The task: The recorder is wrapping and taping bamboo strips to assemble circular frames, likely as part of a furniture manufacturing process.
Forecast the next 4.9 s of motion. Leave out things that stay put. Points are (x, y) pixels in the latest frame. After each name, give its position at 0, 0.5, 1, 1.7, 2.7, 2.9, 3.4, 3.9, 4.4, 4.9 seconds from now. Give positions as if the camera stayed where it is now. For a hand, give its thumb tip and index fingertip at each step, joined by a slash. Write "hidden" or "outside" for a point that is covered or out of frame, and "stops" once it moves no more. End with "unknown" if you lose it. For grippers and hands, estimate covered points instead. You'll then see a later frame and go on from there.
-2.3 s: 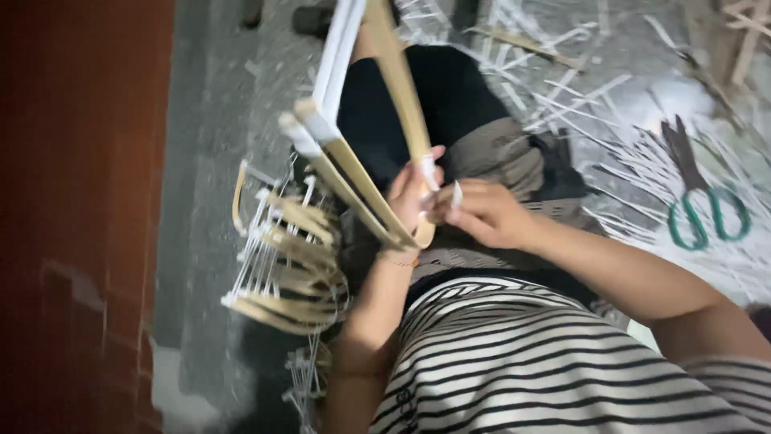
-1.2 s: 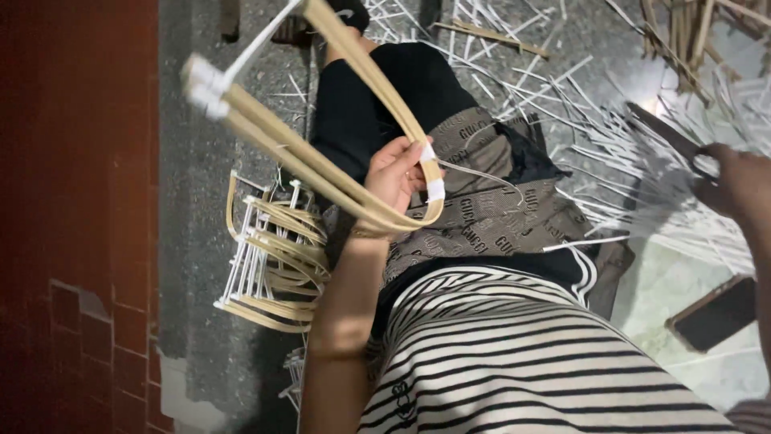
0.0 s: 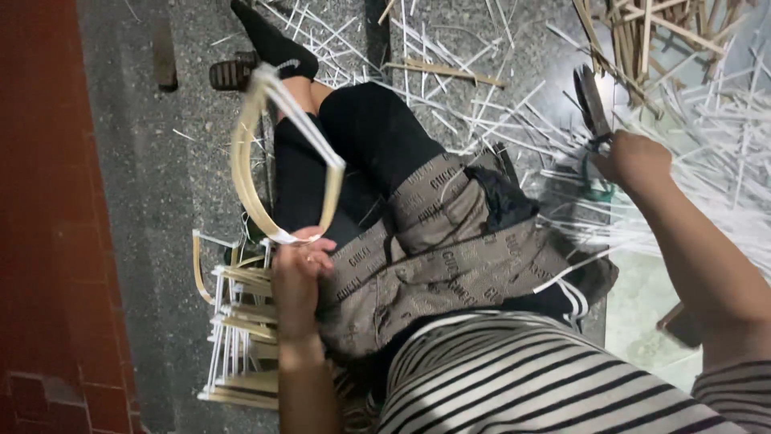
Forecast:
U-shaped bamboo frame with white crossbar: (287, 157) (335, 214) (355, 227) (337, 250) (329, 258) (351, 256) (354, 246) (367, 238) (363, 252) (361, 239)
green-handled scissors: (599, 133) (591, 127) (584, 121) stops
white binding strip: hidden hidden (442, 30) (400, 305) (368, 293) (318, 201) (325, 185) (340, 273) (324, 211) (375, 290)
left hand: (295, 234)/(315, 227) (312, 270)/(293, 257) (319, 262)/(302, 233) (337, 266)/(319, 251) (328, 265)/(311, 250) (334, 263)/(325, 254) (335, 266)/(323, 252) (346, 258)/(339, 245) (354, 275)/(330, 254) (346, 261)/(340, 246)
right hand: (589, 148)/(612, 124) (511, 30)/(523, 21) (438, 62)/(427, 56) (371, 270)/(367, 268) (355, 271)/(343, 272) (336, 242)/(344, 229) (360, 209)/(360, 202) (373, 294)/(360, 292) (340, 227)/(352, 227) (375, 277)/(354, 286)

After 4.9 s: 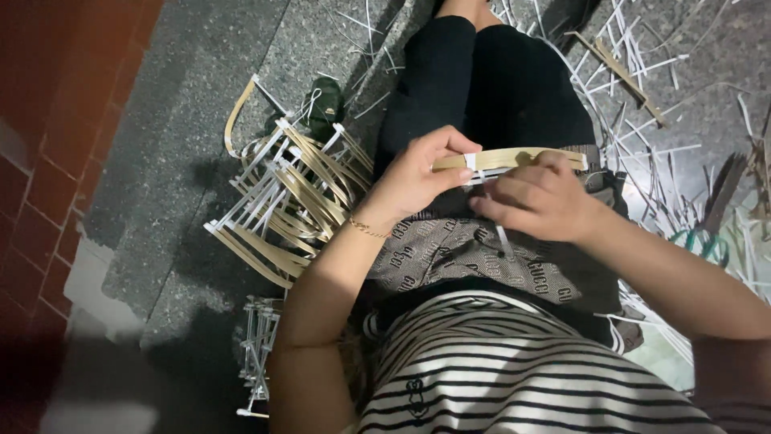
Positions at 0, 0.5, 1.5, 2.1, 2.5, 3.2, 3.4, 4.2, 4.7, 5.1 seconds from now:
U-shaped bamboo frame with white crossbar: (512, 163) (514, 180) (516, 176) (439, 128) (581, 175) (578, 174) (584, 179) (586, 153) (586, 142) (590, 143)
white binding strip: (494, 217) (486, 129) (483, 130) (486, 157) (471, 164) (479, 161) (483, 163) (474, 163) (475, 152) (476, 148)
left hand: (471, 175)/(475, 157) (485, 193)/(485, 162) (457, 159)/(478, 141) (442, 156)/(465, 154) (452, 156)/(478, 164) (462, 157)/(482, 171) (468, 158)/(489, 174) (460, 156)/(479, 168) (459, 146)/(479, 159) (457, 146)/(478, 159)
right hand: (499, 206)/(478, 200) (484, 136)/(495, 148) (491, 136)/(498, 144) (515, 169)/(499, 152) (504, 167)/(484, 160) (500, 152)/(498, 135) (495, 161)/(494, 147) (492, 175)/(489, 158) (477, 188)/(479, 168) (483, 177)/(485, 156)

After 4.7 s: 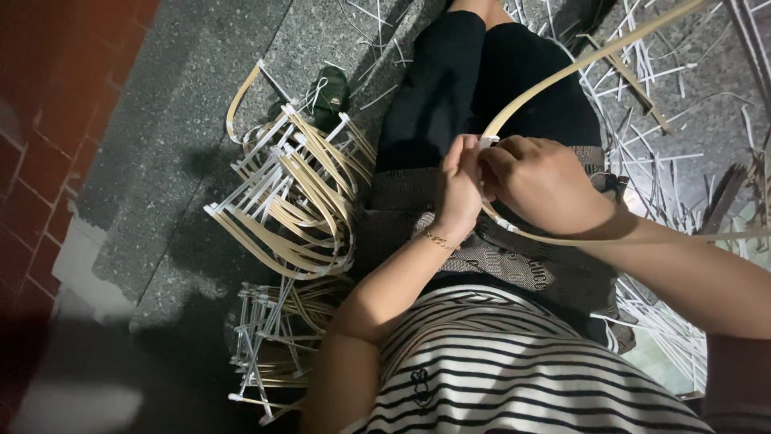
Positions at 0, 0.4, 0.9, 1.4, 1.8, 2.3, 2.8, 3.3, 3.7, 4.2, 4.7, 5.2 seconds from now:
U-shaped bamboo frame with white crossbar: (602, 139) (606, 140) (605, 149) (604, 144) (613, 144) (609, 150) (616, 152) (612, 143) (619, 148) (584, 168) (624, 196) (625, 199)
white binding strip: (487, 143) (487, 139) (484, 146) (482, 147) (486, 145) (489, 149) (489, 155) (487, 147) (489, 147) (502, 172) (501, 168) (497, 166)
left hand: (469, 137)/(489, 151) (468, 136)/(488, 152) (466, 140)/(485, 159) (465, 141)/(486, 158) (471, 141)/(489, 158) (471, 141)/(490, 159) (476, 146)/(491, 162) (470, 143)/(487, 156) (471, 145)/(487, 158) (487, 160)/(509, 169) (490, 156)/(509, 157) (483, 157)/(505, 158)
right hand: (487, 181)/(490, 160) (493, 170)/(497, 149) (498, 146)/(503, 130) (499, 144)/(509, 137) (498, 137)/(504, 143) (500, 146)/(508, 136) (505, 162)/(493, 141) (487, 186)/(495, 171) (486, 184)/(497, 160) (507, 197)/(518, 184) (500, 204)/(519, 186) (497, 186)/(503, 191)

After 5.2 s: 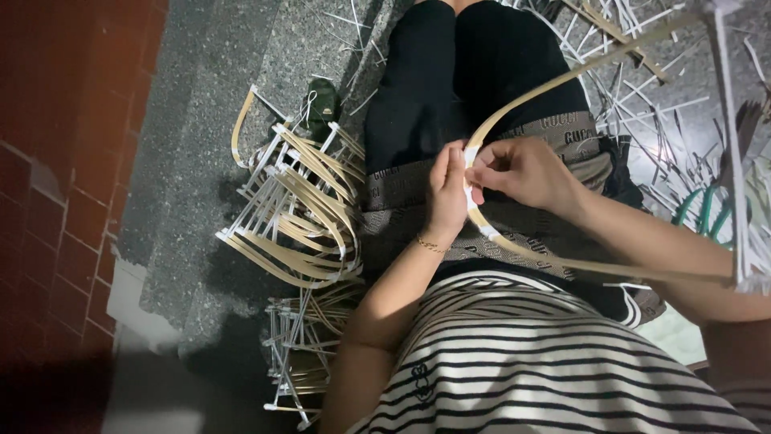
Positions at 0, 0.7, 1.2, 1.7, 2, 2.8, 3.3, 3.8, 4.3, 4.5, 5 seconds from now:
U-shaped bamboo frame with white crossbar: (602, 163) (602, 168) (578, 148) (595, 155) (584, 152) (479, 145) (556, 178) (593, 209) (430, 141) (483, 149) (461, 113)
white binding strip: (470, 156) (469, 157) (466, 155) (467, 157) (466, 159) hidden hidden hidden (487, 164) hidden hidden
left hand: (453, 149)/(477, 146) (453, 154)/(475, 148) (447, 150)/(470, 153) (451, 150)/(469, 158) (449, 154)/(464, 163) (474, 164)/(486, 163) (481, 159)/(494, 162) (482, 160)/(485, 154) (466, 149)/(500, 156) (466, 156)/(489, 165) (427, 135)/(446, 135)
right hand: (472, 175)/(481, 178) (474, 175)/(481, 172) (482, 165)/(477, 146) (470, 192)/(469, 179) (471, 199)/(468, 185) (501, 202)/(501, 165) (486, 182)/(493, 179) (492, 176)/(497, 174) (503, 185)/(505, 182) (509, 190)/(504, 169) (487, 198)/(484, 191)

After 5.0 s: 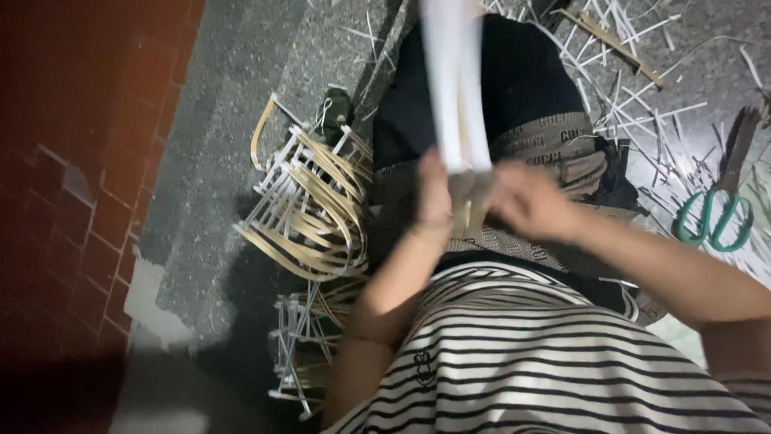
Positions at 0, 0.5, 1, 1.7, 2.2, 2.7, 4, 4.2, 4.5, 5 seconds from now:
U-shaped bamboo frame with white crossbar: (460, 127) (444, 37) (512, 100) (513, 153) (290, 224) (301, 226) hidden hidden hidden hidden
stack of bound bamboo frames: (305, 207) (305, 207) (305, 207) (305, 207) (305, 207) (305, 207) (284, 236) (297, 213) (305, 215) (304, 213)
left hand: (428, 149)/(446, 148) (407, 84)/(395, 62) (497, 211)/(503, 191) (433, 133)/(425, 140) (243, 237)/(242, 236) (345, 184)/(329, 170) (344, 242)/(306, 236) (317, 241)/(304, 227) (313, 251)/(303, 243) (325, 219)/(311, 208)
right hand: (487, 208)/(484, 200) (740, 169)/(703, 170) (571, 114)/(563, 89) (563, 179)/(564, 147) (566, 145)/(568, 109) (578, 119)/(574, 100) unknown

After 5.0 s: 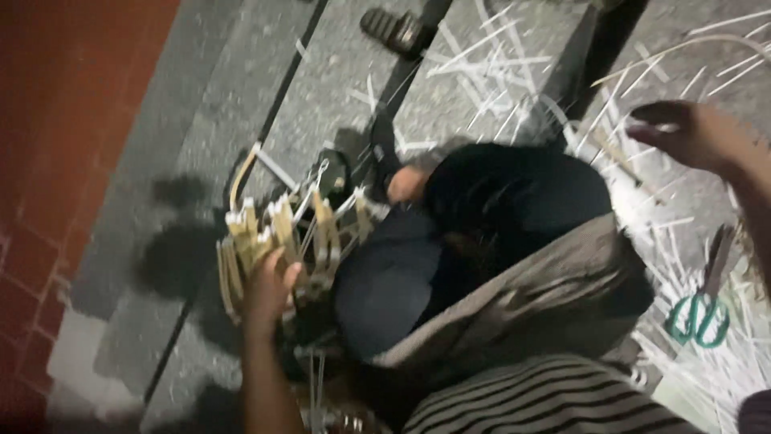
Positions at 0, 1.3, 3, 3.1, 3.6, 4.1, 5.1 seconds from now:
stack of bound bamboo frames: (271, 259) (222, 226) stops
bundle of curved bamboo frames: hidden outside (619, 67) stops
left hand: (298, 269)/(280, 251) (430, 34)/(396, 35) (394, 62)/(390, 68) (372, 63)/(367, 70) (344, 59)/(347, 24) (342, 61)/(343, 60) (626, 410)/(640, 394)
right hand: (630, 132)/(640, 112) outside outside/(522, 7) outside (434, 17)/(432, 7) (495, 8)/(495, 5) outside

